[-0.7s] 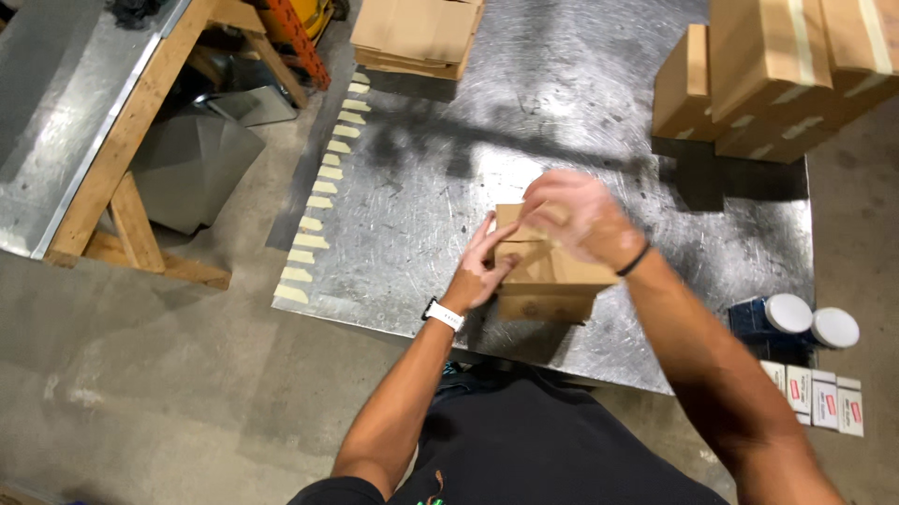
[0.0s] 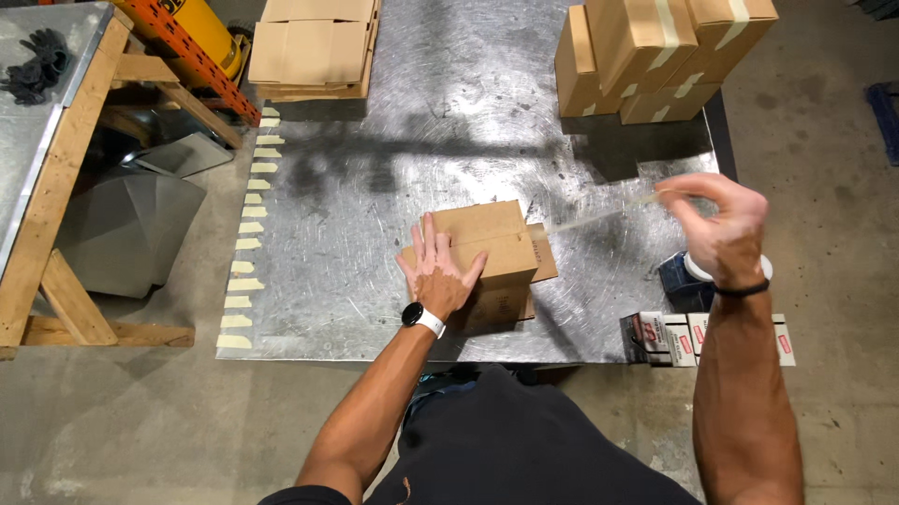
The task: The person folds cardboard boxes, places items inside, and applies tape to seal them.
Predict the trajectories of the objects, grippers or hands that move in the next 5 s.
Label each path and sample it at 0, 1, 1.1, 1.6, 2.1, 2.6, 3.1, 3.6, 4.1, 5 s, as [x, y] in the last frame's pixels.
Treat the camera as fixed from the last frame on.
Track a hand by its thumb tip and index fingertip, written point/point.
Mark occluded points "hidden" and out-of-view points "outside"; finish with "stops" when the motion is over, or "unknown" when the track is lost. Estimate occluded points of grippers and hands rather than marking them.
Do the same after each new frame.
small brown cardboard box: [482, 260] [500, 248] [500, 248] [500, 248] [500, 248] [500, 248] [500, 248] [500, 248] [485, 268] [524, 274]
strip of masking tape: [601, 215] [368, 358] [322, 373] [271, 356] [272, 350] [263, 344] stops
left hand: [485, 254]/[455, 244] [381, 360]/[389, 367] [340, 372]/[347, 379] [283, 357]/[295, 362] [283, 358]/[292, 363] [274, 359]/[279, 363] [299, 384]/[293, 389] [387, 327]/[388, 296] [487, 253]/[433, 216] [475, 312]/[493, 287]
right hand: [673, 189]/[667, 189] [370, 339]/[370, 332] [319, 353]/[323, 347] [275, 340]/[282, 334] [283, 336]/[292, 328] [256, 354]/[290, 332] [303, 307]/[334, 323] [572, 250]/[559, 276] [516, 289]/[509, 231] [583, 250]/[570, 237]

